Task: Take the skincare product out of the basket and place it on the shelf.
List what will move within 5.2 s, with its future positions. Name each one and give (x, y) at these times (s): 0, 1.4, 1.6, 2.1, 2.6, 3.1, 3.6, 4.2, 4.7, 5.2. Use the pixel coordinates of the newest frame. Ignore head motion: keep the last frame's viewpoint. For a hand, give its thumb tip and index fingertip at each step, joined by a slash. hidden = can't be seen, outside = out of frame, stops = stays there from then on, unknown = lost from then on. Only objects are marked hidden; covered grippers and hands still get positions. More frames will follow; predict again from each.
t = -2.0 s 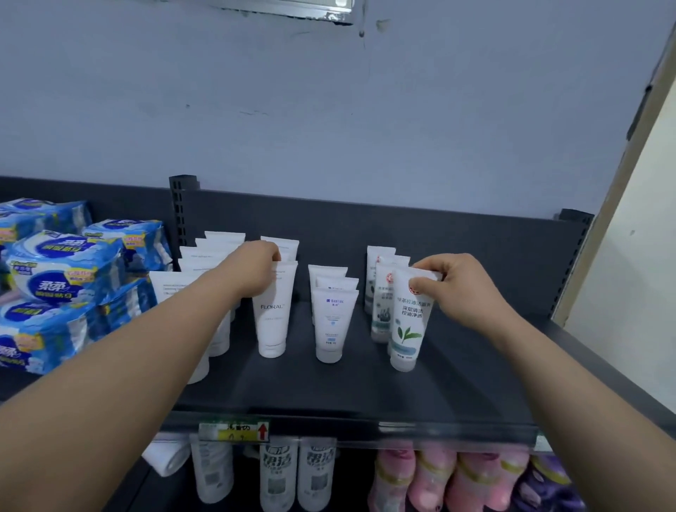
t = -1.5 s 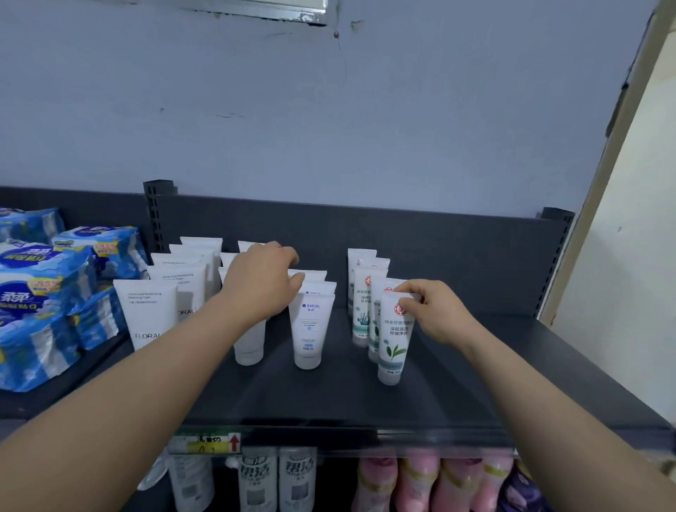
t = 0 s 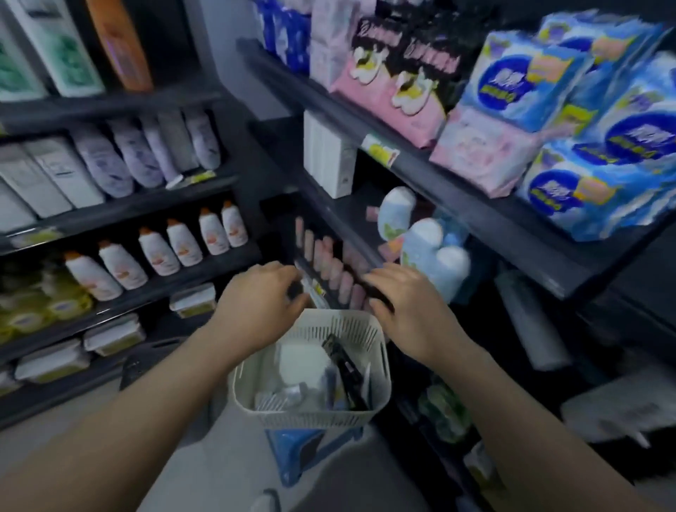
white tube with green leaf print: hidden hidden hidden (326, 373) (320, 366) (316, 358) (288, 342) (294, 341) (297, 340) (307, 320)
white tube with green leaf print: hidden hidden hidden hidden hidden hidden hidden hidden (348, 389) (340, 359)
black tube with green and red bands: (341, 359) (341, 359) (341, 359) (336, 356) (340, 362) (340, 355) (340, 355) (349, 392) (334, 385) (334, 385)
left hand: (308, 291)/(302, 278) (321, 372)/(316, 367) (323, 379)/(315, 372) (323, 392)/(312, 391) (311, 379)/(306, 369) (311, 374)/(305, 370) (289, 367)/(284, 350) (297, 357)/(292, 351) (301, 355)/(296, 349) (312, 325)/(308, 330)
right hand: (376, 300)/(369, 287) (350, 360)/(350, 355) (347, 358)/(347, 355) (343, 357)/(344, 350) (355, 353)/(352, 344) (361, 358)/(356, 349) (340, 370)/(332, 363) (349, 374)/(349, 363) (338, 372)/(342, 369) (343, 344)/(343, 343)

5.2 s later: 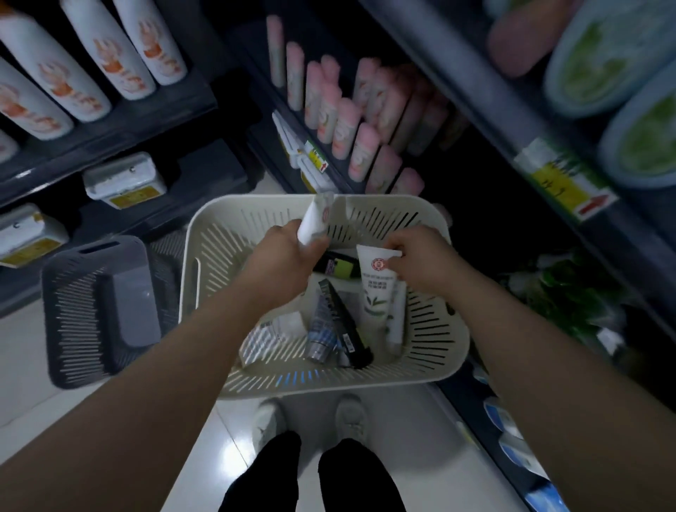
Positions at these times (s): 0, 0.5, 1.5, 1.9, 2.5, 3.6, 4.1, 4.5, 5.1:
white tube with green leaf print: (314, 220) (664, 28) hidden hidden hidden hidden hidden hidden hidden

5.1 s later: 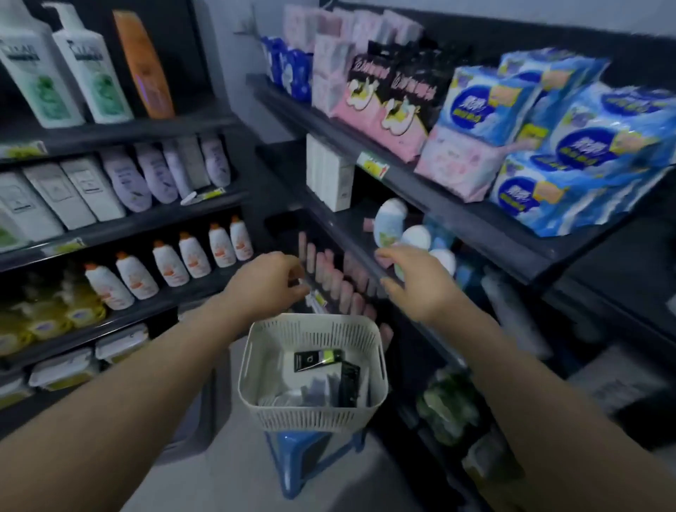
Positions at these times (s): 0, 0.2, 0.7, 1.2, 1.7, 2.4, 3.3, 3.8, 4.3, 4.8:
white tube with green leaf print: (363, 386) (363, 386) (363, 386) (363, 386) (363, 386) (351, 390) (363, 320) (622, 357) hidden hidden
white tube with blue logo: (283, 399) (283, 399) (283, 399) (283, 399) (283, 399) (290, 400) (324, 319) (486, 286) hidden outside
left hand: (311, 285)/(299, 278) (290, 316)/(283, 308) (301, 369)/(297, 366) (295, 378)/(290, 375) (290, 394)/(286, 383) (281, 411)/(279, 391) (323, 315)/(322, 299) (500, 255)/(493, 260) unknown
right hand: (387, 280)/(380, 264) (347, 315)/(344, 303) (351, 371)/(351, 369) (361, 378)/(356, 379) (362, 380)/(365, 377) (356, 374)/(358, 373) (377, 315)/(376, 310) (650, 328)/(675, 321) unknown

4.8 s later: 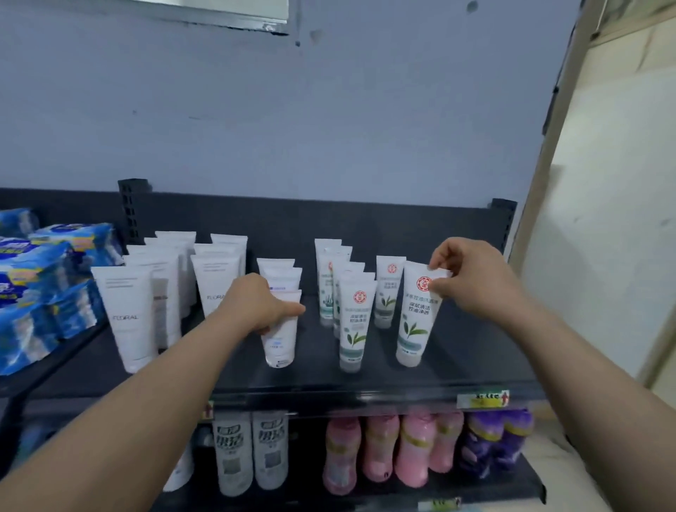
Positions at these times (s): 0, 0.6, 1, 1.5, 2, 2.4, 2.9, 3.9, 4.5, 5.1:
white tube with green leaf print: (418, 315) (402, 318) (403, 319) (402, 298) stops
left hand: (301, 308)/(273, 310) (307, 306)/(272, 296) (295, 283)/(268, 277) (210, 283)/(182, 272) outside outside outside outside outside outside
right hand: (432, 288)/(432, 273) (413, 295)/(406, 283) (415, 286)/(402, 272) (275, 263)/(266, 241) outside outside outside outside outside (39, 499)/(59, 478)

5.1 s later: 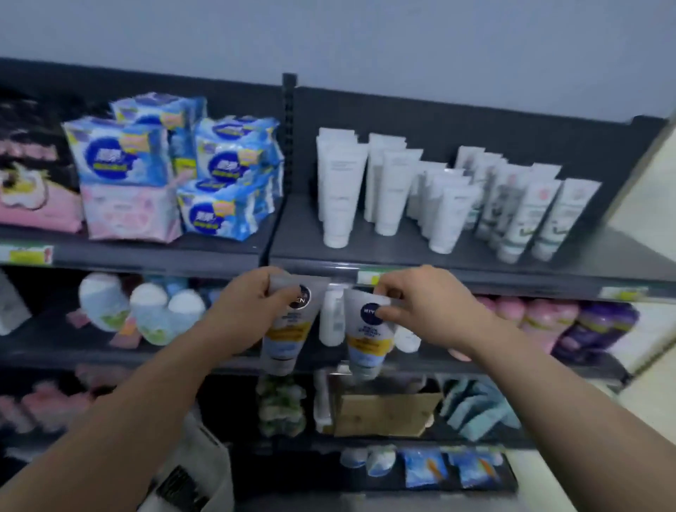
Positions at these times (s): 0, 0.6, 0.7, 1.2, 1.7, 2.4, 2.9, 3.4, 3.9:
Nivea Men tube: (289, 323) (649, 275) (675, 263) (636, 223) (616, 225) (607, 221) stops
Nivea Men tube: (370, 333) outside outside outside (672, 232) (635, 239) stops
left hand: (297, 287)/(293, 300) (653, 238)/(655, 232) outside (638, 190)/(643, 195) (616, 196)/(618, 199) (654, 198)/(641, 183) (599, 228)/(578, 207) (332, 404)/(302, 379) outside
right hand: (373, 305)/(376, 296) outside outside outside outside (669, 211)/(651, 195) (609, 231)/(594, 211) (389, 347)/(360, 322) (193, 471)/(188, 456)

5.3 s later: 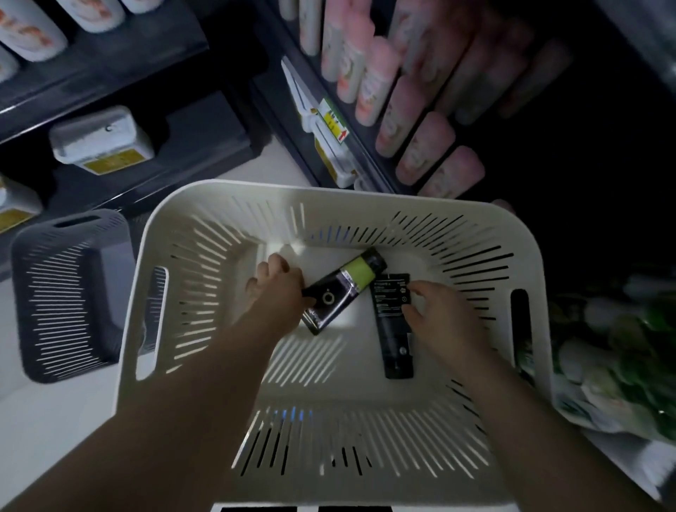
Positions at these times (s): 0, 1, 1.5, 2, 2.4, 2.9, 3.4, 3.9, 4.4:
black tube with green and purple bands: (341, 289) (276, 297) hidden hidden hidden hidden hidden hidden hidden
black tube with green and red bands: (394, 324) (408, 315) hidden hidden hidden hidden hidden hidden hidden
left hand: (315, 296)/(300, 286) (244, 273)/(247, 258) unknown
right hand: (406, 302)/(406, 284) (384, 305)/(405, 248) unknown

